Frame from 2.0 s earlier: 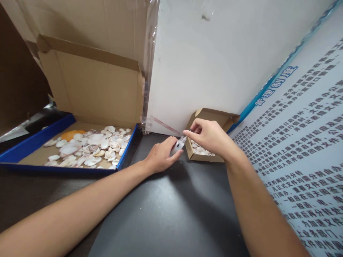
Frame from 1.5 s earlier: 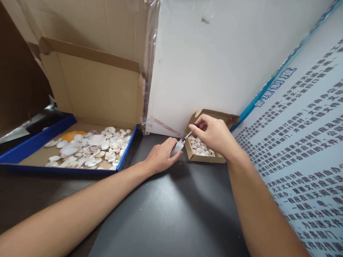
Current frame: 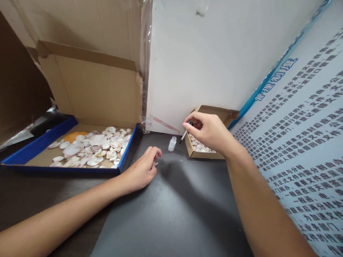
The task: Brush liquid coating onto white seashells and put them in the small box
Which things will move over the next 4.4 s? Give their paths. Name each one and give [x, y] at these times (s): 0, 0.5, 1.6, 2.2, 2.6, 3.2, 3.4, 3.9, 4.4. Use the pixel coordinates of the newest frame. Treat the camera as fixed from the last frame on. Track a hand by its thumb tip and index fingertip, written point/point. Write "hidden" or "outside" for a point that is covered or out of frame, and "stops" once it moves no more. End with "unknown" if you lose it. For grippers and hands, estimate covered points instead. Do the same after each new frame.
black cap with applicator brush: [188, 128] [170, 144] [167, 160] [166, 160] [167, 157] [166, 159] [167, 156] [165, 161] [166, 162]
left hand: [152, 167]/[160, 160] [155, 162]/[149, 162] [154, 167]/[152, 165] [153, 166]/[149, 167] stops
right hand: [184, 125]/[186, 128] [169, 138]/[170, 138] [166, 159]/[168, 160] [165, 159]/[166, 161] [166, 156]/[168, 159] [166, 161]/[166, 160] [167, 158]/[167, 159] [164, 161]/[166, 162] [163, 161]/[168, 165]

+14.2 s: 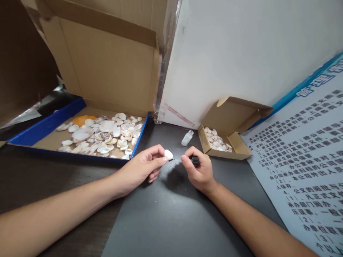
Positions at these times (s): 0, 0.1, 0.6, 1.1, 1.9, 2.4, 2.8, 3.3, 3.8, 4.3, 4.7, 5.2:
right hand: [181, 157]/[186, 165] [181, 156]/[186, 165] [182, 151]/[187, 160] [180, 156]/[185, 164] [180, 155]/[185, 162] [181, 154]/[185, 161] [180, 156]/[184, 162] [181, 154]/[185, 157] [180, 156]/[184, 160] [180, 156]/[185, 161] stops

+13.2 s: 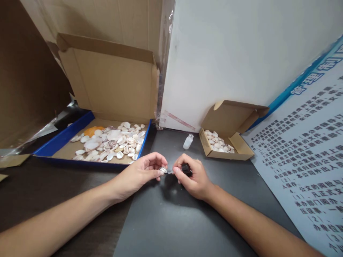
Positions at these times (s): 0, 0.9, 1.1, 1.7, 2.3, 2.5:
left hand: [168, 172]/[167, 167] [171, 175]/[165, 175] [169, 171]/[163, 174] [168, 170]/[162, 173] stops
right hand: [174, 170]/[179, 173] [172, 165]/[180, 171] [170, 169]/[177, 174] [169, 171]/[175, 173] [173, 165]/[180, 169] [176, 161]/[182, 167]

